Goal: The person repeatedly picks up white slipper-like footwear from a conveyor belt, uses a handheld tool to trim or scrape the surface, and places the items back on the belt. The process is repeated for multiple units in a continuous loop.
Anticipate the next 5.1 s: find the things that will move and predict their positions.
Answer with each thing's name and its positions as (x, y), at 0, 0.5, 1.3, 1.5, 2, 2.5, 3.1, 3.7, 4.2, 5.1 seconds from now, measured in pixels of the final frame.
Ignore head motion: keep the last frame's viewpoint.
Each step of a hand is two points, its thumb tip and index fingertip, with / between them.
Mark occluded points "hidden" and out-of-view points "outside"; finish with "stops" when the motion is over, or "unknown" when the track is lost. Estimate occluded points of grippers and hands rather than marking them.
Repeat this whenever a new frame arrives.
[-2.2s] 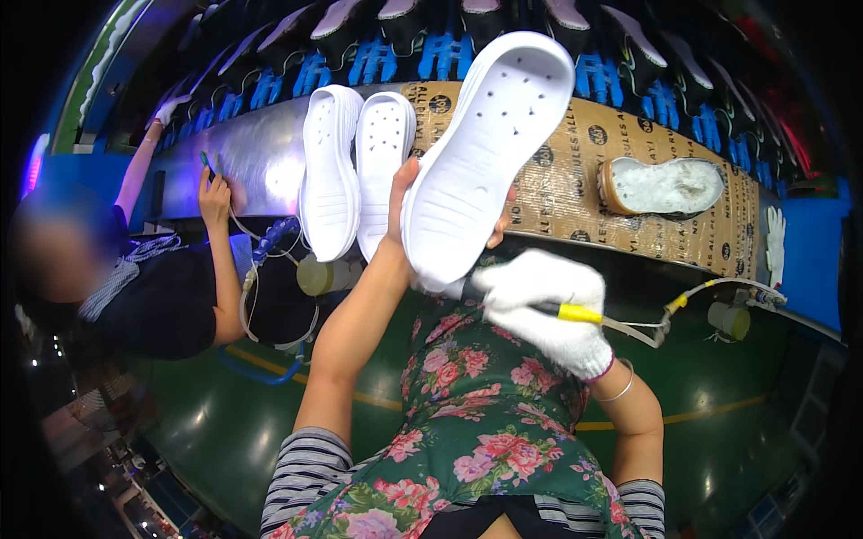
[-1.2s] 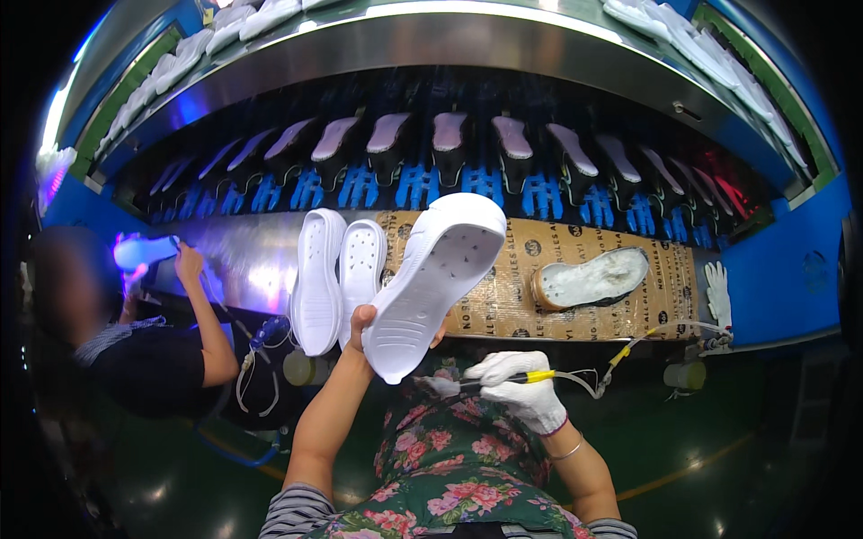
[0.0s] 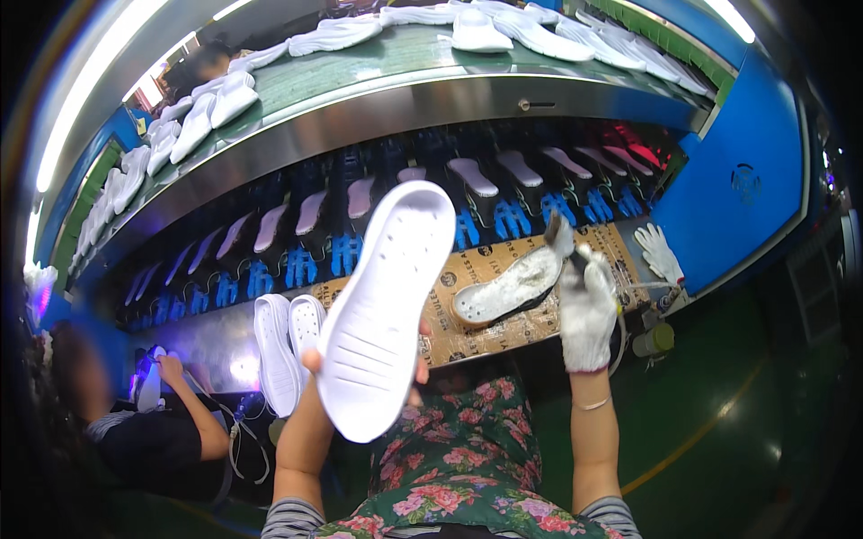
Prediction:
white shoe sole: (383, 310) (404, 38) (404, 38) (404, 38) (404, 38) hidden hidden hidden hidden hidden
white shoe sole: (233, 100) (233, 100) (227, 91) (220, 110) (308, 363) (403, 414) (391, 394) (369, 390) (333, 377) (328, 347)
yellow-handled brush with hose: (574, 259) (520, 329) (485, 351) (480, 347) (452, 326) (406, 374) (376, 405) (371, 413) (376, 406) (385, 433)
left hand: (304, 351)/(410, 285) (389, 93)/(385, 75) (259, 104)/(233, 86) (218, 144)/(201, 131) (222, 354)/(228, 340) (359, 397)/(424, 395) (346, 391)/(396, 370) (321, 384)/(375, 360) (289, 383)/(356, 356) (275, 346)/(349, 320)
right hand: (593, 269)/(596, 256) (517, 330)/(518, 319) (486, 351)/(487, 340) (476, 348)/(476, 337) (454, 333)/(454, 315) (400, 384)/(394, 370) (375, 412)/(358, 405) (378, 422)/(360, 415) (373, 417)/(360, 407) (378, 441)/(361, 431)

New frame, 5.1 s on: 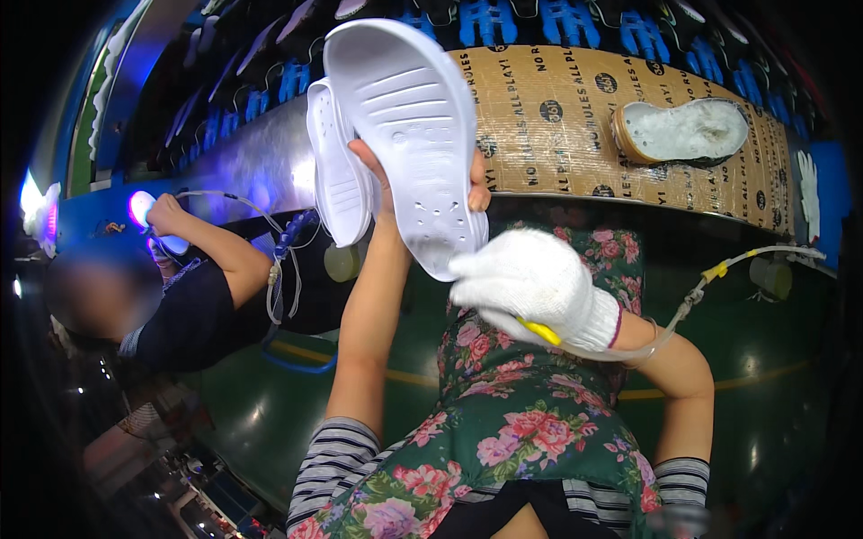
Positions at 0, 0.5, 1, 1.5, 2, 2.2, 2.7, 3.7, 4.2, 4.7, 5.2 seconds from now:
white shoe sole: (415, 148) (483, 145) (530, 196) (516, 148) (464, 188) (503, 218) (531, 218) (464, 170) (452, 143) (468, 122) (521, 121)
yellow-handled brush with hose: (492, 296) (479, 298) (499, 301) (514, 265) (579, 192) (581, 190) (558, 199) (541, 228) (514, 297) (513, 297) (525, 303)
left hand: (330, 151)/(458, 108) (393, 111)/(516, 146) (528, 147)/(532, 168) (479, 85)/(547, 130) (384, 178)/(462, 142) (443, 218)/(525, 194) (485, 234)/(549, 197) (411, 202)/(502, 155) (394, 179)/(514, 147) (386, 147)/(503, 110) (388, 137)/(547, 159)
right hand: (478, 305)/(458, 292) (481, 310)/(459, 296) (493, 321)/(479, 308) (508, 281)/(506, 268) (585, 190)/(575, 166) (576, 194)/(572, 169) (548, 216)/(525, 185) (530, 254)/(526, 232) (501, 303)/(488, 296) (503, 304)/(483, 300) (508, 324)/(503, 314)

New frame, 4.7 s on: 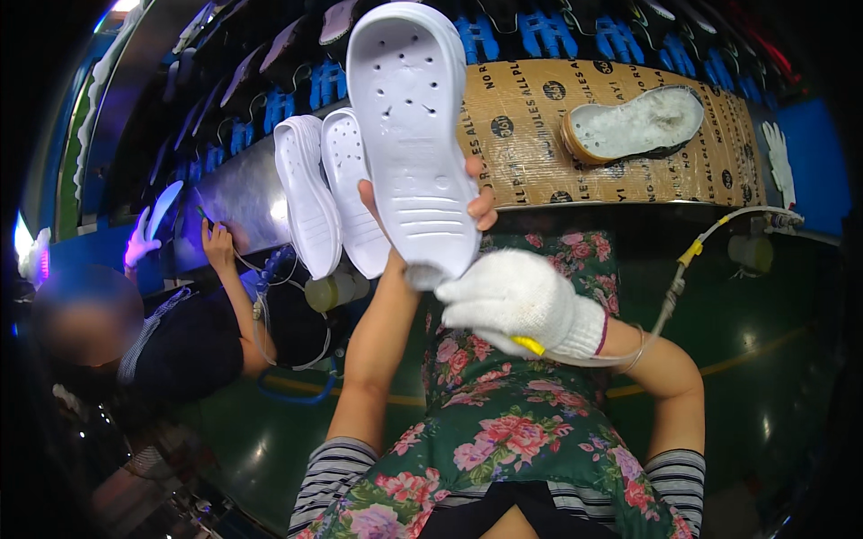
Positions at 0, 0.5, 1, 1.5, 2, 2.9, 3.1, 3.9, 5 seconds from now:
white shoe sole: (414, 151) (457, 144) (530, 175) (488, 144) (472, 201) hidden hidden hidden hidden
yellow-handled brush with hose: (475, 311) (486, 315) (487, 298) (484, 297) (552, 134) (592, 214) (578, 225) (574, 208) (501, 226)
left hand: (343, 183)/(448, 133) (340, 175)/(490, 176) (388, 172)/(508, 153) (371, 154)/(500, 139) (413, 197)/(500, 183) unknown
right hand: (468, 319)/(444, 317) (473, 337)/(465, 328) (485, 319)/(464, 316) (474, 314)/(467, 304) (536, 139)/(527, 127) (579, 218)/(577, 200) (566, 228)/(562, 211) (562, 213)/(562, 197) (491, 240)/(478, 220)

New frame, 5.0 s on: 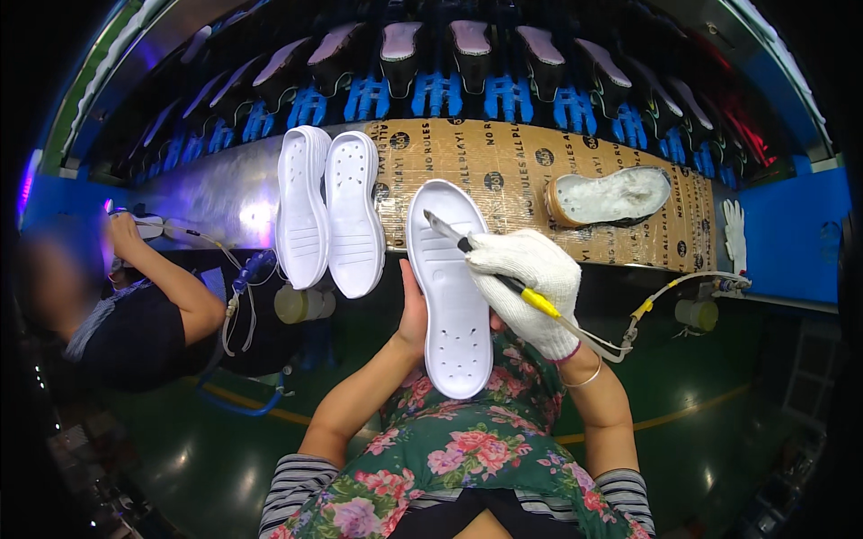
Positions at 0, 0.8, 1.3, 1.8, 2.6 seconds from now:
white shoe sole: (452, 290) (418, 276) (398, 247) (372, 225) (442, 207)
yellow-handled brush with hose: (492, 265) (447, 307) (437, 311) (448, 312) (432, 340)
left hand: (385, 259)/(477, 246) (366, 258)/(436, 235) (336, 236)/(446, 244) (307, 223)/(405, 191) (371, 162)/(472, 195)
right hand: (481, 276)/(476, 258) (440, 319)/(429, 305) (434, 318)/(421, 311) (440, 326)/(427, 315) (435, 351)/(416, 345)

